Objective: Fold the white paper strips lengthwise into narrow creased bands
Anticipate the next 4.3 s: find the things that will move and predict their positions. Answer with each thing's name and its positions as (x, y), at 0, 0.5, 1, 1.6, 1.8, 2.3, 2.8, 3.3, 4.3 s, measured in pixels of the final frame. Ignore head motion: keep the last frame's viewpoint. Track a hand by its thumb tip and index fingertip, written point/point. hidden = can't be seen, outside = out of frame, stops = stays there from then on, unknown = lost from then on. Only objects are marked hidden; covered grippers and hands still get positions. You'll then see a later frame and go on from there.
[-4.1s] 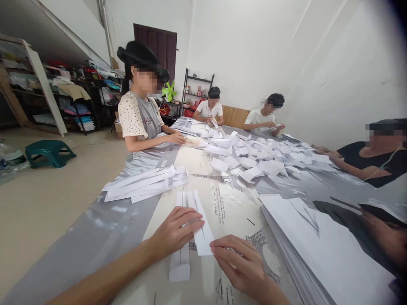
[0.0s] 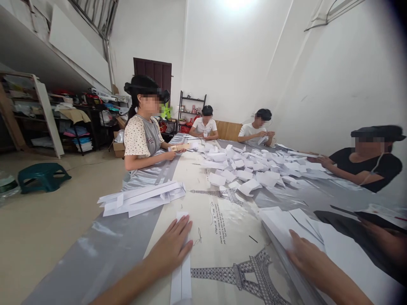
white paper strip: (289, 236) (291, 237) (273, 239) (210, 257) (206, 252) (202, 258) (201, 256) (202, 259) (206, 258)
left hand: (192, 242)/(195, 223) (192, 242)/(194, 223) (192, 238)/(195, 227) (205, 241)/(202, 250) (201, 236)/(194, 246) (200, 234)/(193, 246) (199, 233)/(193, 247) (200, 231)/(197, 236) (198, 229)/(192, 245)
right hand: (290, 248)/(287, 235) (291, 243)/(288, 249) (280, 242)/(276, 244) (213, 255)/(205, 247) (215, 246)/(207, 244) (209, 241)/(204, 249) (211, 240)/(204, 248) (222, 240)/(197, 231) (214, 243)/(201, 259)

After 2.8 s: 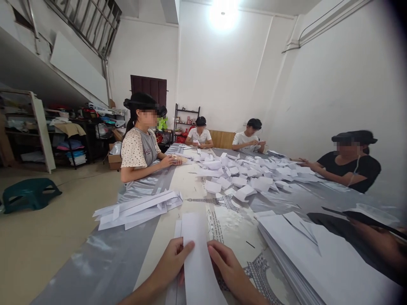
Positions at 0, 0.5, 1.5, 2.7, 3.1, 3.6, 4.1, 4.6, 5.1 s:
white paper strip: (200, 264) (201, 268) (205, 266) (200, 276) (205, 275) (205, 284) (216, 268) (204, 295) (208, 291)
left hand: (197, 240)/(191, 256) (198, 239)/(196, 245) (196, 236)/(190, 254) (195, 239)/(189, 257) (189, 232)/(194, 240) (204, 266)/(201, 272) (189, 233)/(188, 242) (190, 276)/(187, 283) (180, 269)/(172, 274)
right hand: (209, 247)/(203, 257) (219, 245)/(195, 239) (212, 250)/(200, 269) (201, 269)/(202, 283) (204, 272)/(215, 287) (205, 277)/(228, 284) (217, 260)/(239, 270) (210, 286)/(218, 290) (214, 281)/(228, 291)

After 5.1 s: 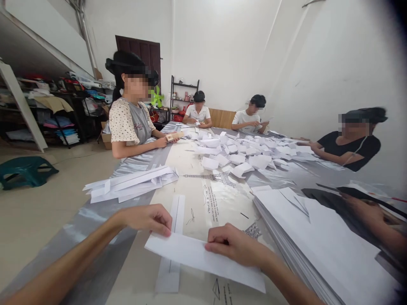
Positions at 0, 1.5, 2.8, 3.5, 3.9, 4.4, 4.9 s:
white paper strip: (200, 256) (189, 253) (201, 259) (199, 265) (185, 220) (199, 250) (215, 250)
left hand: (172, 238)/(164, 242) (162, 230)/(158, 234) (174, 231)/(169, 237) (177, 244)/(168, 253) (162, 209)/(154, 216) (203, 233)/(196, 243) (214, 238)/(205, 260)
right hand: (206, 247)/(219, 255) (210, 247)/(212, 254) (206, 251)/(217, 264) (205, 257)/(214, 269) (220, 211)/(218, 218) (227, 201)/(221, 200) (214, 216)/(214, 201)

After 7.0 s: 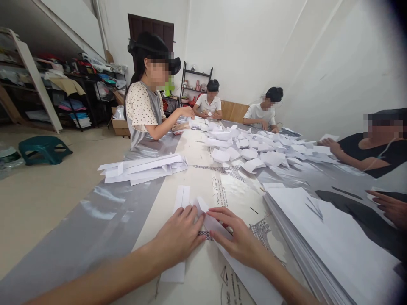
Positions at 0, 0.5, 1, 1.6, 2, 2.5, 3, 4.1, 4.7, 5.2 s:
left hand: (204, 235)/(204, 214) (202, 233)/(201, 217) (198, 226)/(201, 222) (197, 223)/(202, 216) (197, 224)/(203, 212) (197, 224)/(203, 212) (195, 226)/(201, 214) (191, 230)/(201, 212) (196, 226)/(200, 214) (200, 226)/(199, 217)
right hand: (213, 230)/(205, 215) (217, 223)/(203, 215) (213, 227)/(200, 216) (210, 235)/(200, 214) (210, 234)/(201, 213) (211, 234)/(201, 213) stops

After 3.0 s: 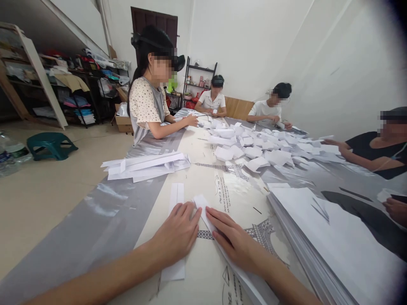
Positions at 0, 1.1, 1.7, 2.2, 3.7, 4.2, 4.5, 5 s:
white paper strip: (227, 247) (228, 250) (229, 251) (228, 250) (208, 249) stops
left hand: (197, 225)/(203, 212) (193, 228)/(202, 210) (198, 225)/(202, 213) (202, 225)/(200, 215) (199, 220)/(192, 209) (202, 223)/(196, 210) (202, 223)/(195, 212) (202, 217)/(197, 212)
right hand: (216, 232)/(205, 212) (217, 232)/(205, 212) (217, 231)/(203, 214) (216, 232)/(202, 215) (202, 261)/(191, 253) (215, 255)/(198, 243) (199, 250)/(204, 241) (202, 255)/(207, 243)

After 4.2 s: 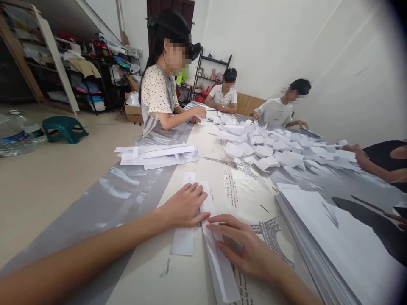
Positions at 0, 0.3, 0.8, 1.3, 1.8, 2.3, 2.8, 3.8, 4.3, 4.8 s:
left hand: (209, 214)/(204, 201) (210, 214)/(203, 203) (210, 209)/(205, 203) (209, 209)/(204, 201) (209, 210)/(204, 202) (209, 211)/(204, 202) (210, 212)/(204, 201) (217, 214)/(207, 193) (214, 210)/(208, 194) (214, 217)/(208, 189)
right hand: (222, 245)/(207, 232) (207, 239)/(212, 231) (208, 244)/(213, 233) (213, 255)/(217, 244) (215, 264)/(217, 243) (207, 244)/(218, 245) (208, 240)/(219, 246) (213, 240)/(227, 253) (213, 232)/(229, 248) (214, 233)/(227, 247)

